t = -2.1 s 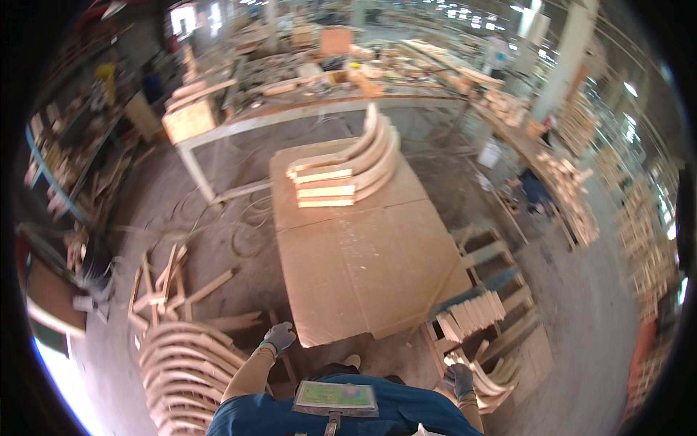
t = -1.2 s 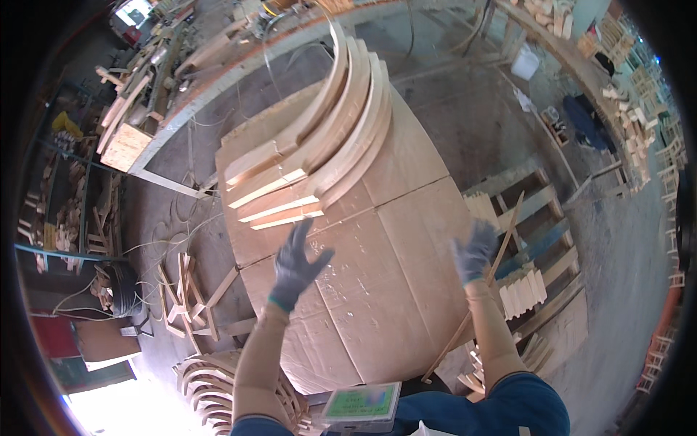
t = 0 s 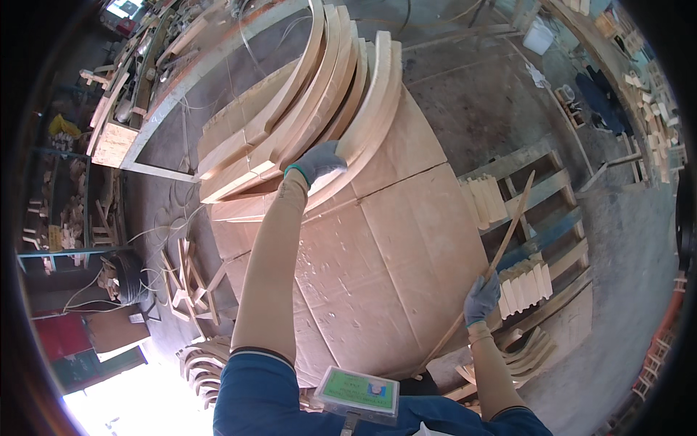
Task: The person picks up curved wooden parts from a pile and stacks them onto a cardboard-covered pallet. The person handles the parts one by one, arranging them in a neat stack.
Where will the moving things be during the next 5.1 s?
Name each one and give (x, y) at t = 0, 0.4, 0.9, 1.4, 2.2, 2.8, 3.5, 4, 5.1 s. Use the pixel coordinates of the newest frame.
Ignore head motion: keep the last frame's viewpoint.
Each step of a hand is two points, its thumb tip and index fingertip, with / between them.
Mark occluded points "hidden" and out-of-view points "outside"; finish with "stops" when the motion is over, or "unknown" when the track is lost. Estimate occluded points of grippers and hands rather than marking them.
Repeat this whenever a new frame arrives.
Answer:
thin wooden stick: (490, 272) (457, 264) (451, 274) stops
small bundle of curved wooden parts: (346, 166) (340, 208) (352, 275) (341, 288) (331, 401) outside outside outside outside
left hand: (348, 165)/(350, 157) (343, 214)/(342, 204) (343, 279)/(355, 266) (331, 289)/(339, 273) (328, 389)/(348, 382) outside outside (354, 435)/(367, 433) (390, 434)/(405, 417)
right hand: (481, 276)/(496, 270) (451, 264)/(463, 251) (483, 218)/(474, 206) (365, 281)/(374, 259) (332, 398)/(345, 383) outside outside outside outside

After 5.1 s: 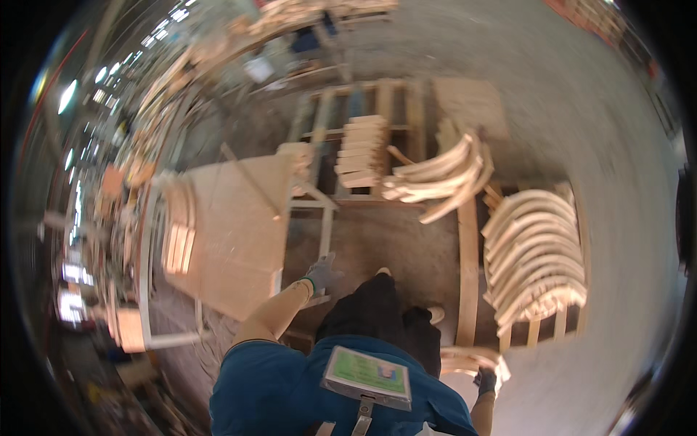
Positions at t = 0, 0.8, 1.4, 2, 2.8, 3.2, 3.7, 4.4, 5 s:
thin wooden stick: (251, 182) (251, 182) (234, 180) (222, 178) (228, 178) (241, 175) (265, 175) stops
large bundle of curved wooden parts: (180, 218) (180, 218) (180, 218) (199, 218) (225, 219) (248, 226) (252, 241) (251, 223) (244, 226)
left hand: (344, 275)/(333, 251) (240, 293)/(232, 297) (180, 225)/(169, 226) (173, 212)/(176, 216) (191, 224)/(191, 220) (211, 238)/(210, 234) (206, 258)/(202, 256) (270, 316)/(277, 311) (236, 239)/(239, 232)
right hand: (480, 364)/(479, 369) (308, 193)/(310, 186) (240, 184)/(240, 174) (230, 184)/(227, 174) (228, 181)/(226, 172) (240, 179)/(238, 171) (263, 178)/(268, 168) (304, 170)/(307, 166) (194, 219)/(194, 217)

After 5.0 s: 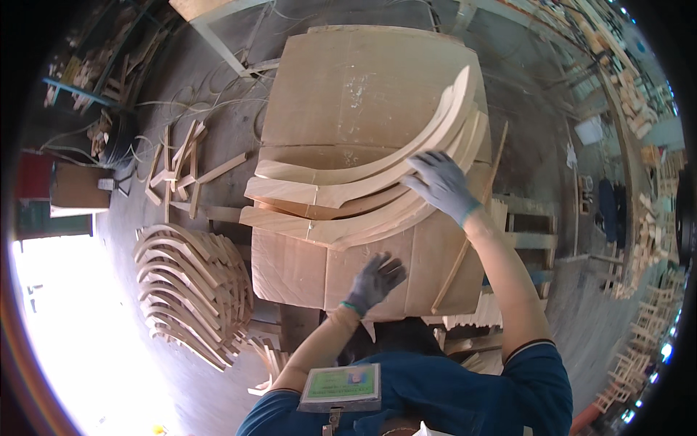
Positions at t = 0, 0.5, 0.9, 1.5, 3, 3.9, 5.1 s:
large bundle of curved wooden parts: (401, 196) (408, 205) (417, 211) (381, 199) (274, 387) (275, 372) (268, 372)
left hand: (378, 257)/(389, 256) (420, 227)/(422, 220) (394, 242)/(405, 224) (398, 250)/(397, 220) (277, 411)/(275, 405) (280, 384)/(286, 384) (295, 409)/(292, 404)
right hand: (411, 178)/(416, 164) (386, 163)/(387, 158) (388, 184)/(378, 184) (371, 193)/(375, 185) (258, 403)/(267, 400) (257, 385)/(257, 378) (289, 369)/(290, 359)

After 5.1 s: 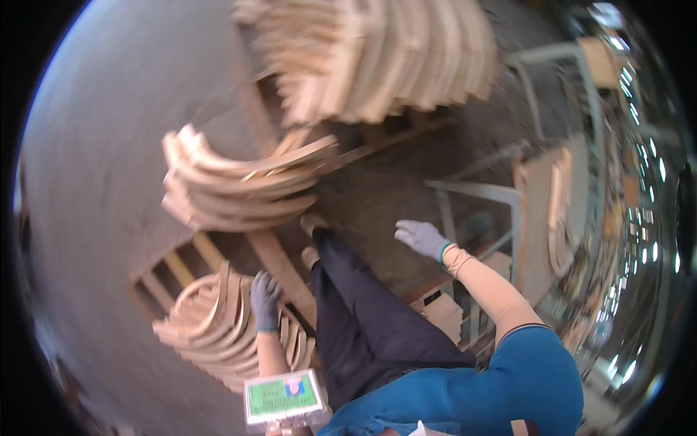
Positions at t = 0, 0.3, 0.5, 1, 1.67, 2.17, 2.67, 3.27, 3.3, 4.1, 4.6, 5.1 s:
pair of curved wooden parts: (553, 223) (553, 223) (553, 223) (544, 225) (554, 220) (536, 224) (458, 273) (274, 314) (271, 310) (233, 212) (241, 214) (241, 214)
pair of curved wooden parts: (566, 218) (566, 218) (566, 218) (566, 218) (551, 215) (547, 205) (533, 197) (306, 214) (296, 211) (227, 175) (246, 169) (246, 169)
left hand: (259, 287)/(260, 274) (294, 275)/(296, 270) (342, 249)/(341, 243) (533, 259)/(530, 256) (558, 230)/(549, 215) (545, 254)/(538, 240) (505, 304)/(473, 263) (281, 349)/(269, 310) (271, 342)/(260, 305) (227, 231)/(243, 228) (275, 276)/(274, 269) (398, 359)/(389, 354)
right hand: (386, 234)/(388, 224) (473, 271)/(474, 257) (516, 259)/(530, 242) (536, 253)/(549, 231) (548, 237)/(558, 214) (548, 230)/(558, 207) (537, 242)/(548, 208) (341, 267)/(308, 216) (323, 262)/(290, 212) (222, 215)/(208, 171) (236, 195)/(223, 165) (376, 301)/(369, 296)

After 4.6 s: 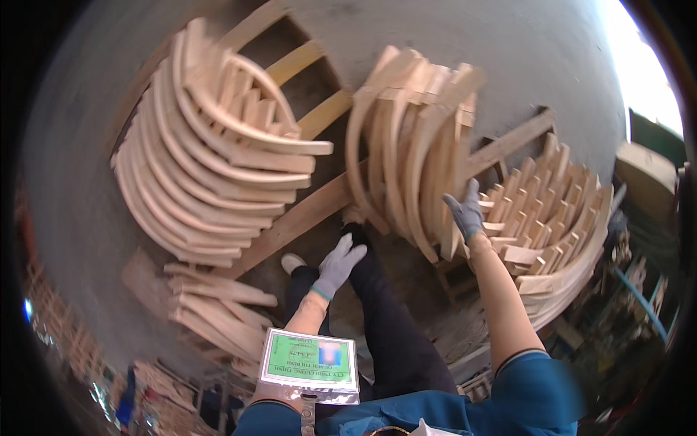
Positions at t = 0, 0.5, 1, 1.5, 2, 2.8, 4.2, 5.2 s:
curved wooden part: hidden hidden hidden hidden hidden (207, 322) (153, 152) (151, 134)
curved wooden part: hidden hidden hidden (372, 192) (409, 177) (372, 150) (146, 114) (144, 123)
left hand: (358, 252)/(348, 236) (315, 399)/(299, 382) (293, 418)/(284, 407) (223, 343)/(217, 340) (178, 308)/(171, 305) (172, 313)/(171, 315) (160, 162)/(153, 147) (158, 143)/(146, 131)
right hand: (440, 198)/(466, 180) (399, 373)/(397, 365) (393, 415)/(391, 405) (395, 222)/(395, 220) (408, 162)/(426, 155) (332, 131)/(337, 124) (150, 122)/(142, 117) (143, 129)/(144, 122)

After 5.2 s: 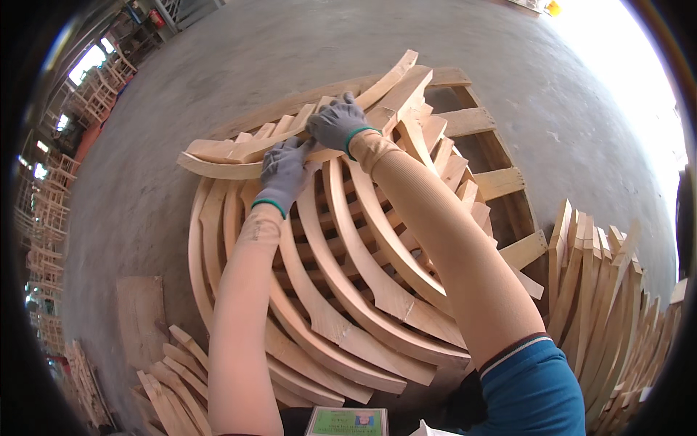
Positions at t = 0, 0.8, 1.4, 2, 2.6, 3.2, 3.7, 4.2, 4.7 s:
curved wooden part: (300, 156) (322, 135) stops
curved wooden part: hidden outside (155, 428) (301, 255) (316, 220) (334, 193) (329, 168) stops
curved wooden part: hidden hidden (659, 293) (371, 118) (320, 172) (328, 155) stops
curved wooden part: hidden hidden hidden hidden hidden hidden (189, 409) outside (159, 338)
curved wooden part: hidden hidden hidden hidden hidden (612, 314) (623, 282) (633, 222) (622, 100)
left hand: (316, 164)/(312, 135) (164, 408)/(154, 406) (137, 398)/(128, 397) (317, 286)/(327, 266) (323, 231)/(319, 230) (278, 237)/(272, 210) (152, 375)/(144, 369) outside (173, 401)/(142, 382)
right hand: (313, 126)/(316, 124) (597, 271)/(597, 272) (658, 249)/(655, 262) (332, 169)/(327, 124) (255, 195)/(259, 176) (600, 273)/(611, 260) (619, 268)/(629, 255) (577, 236)/(583, 219) (604, 113)/(619, 58)

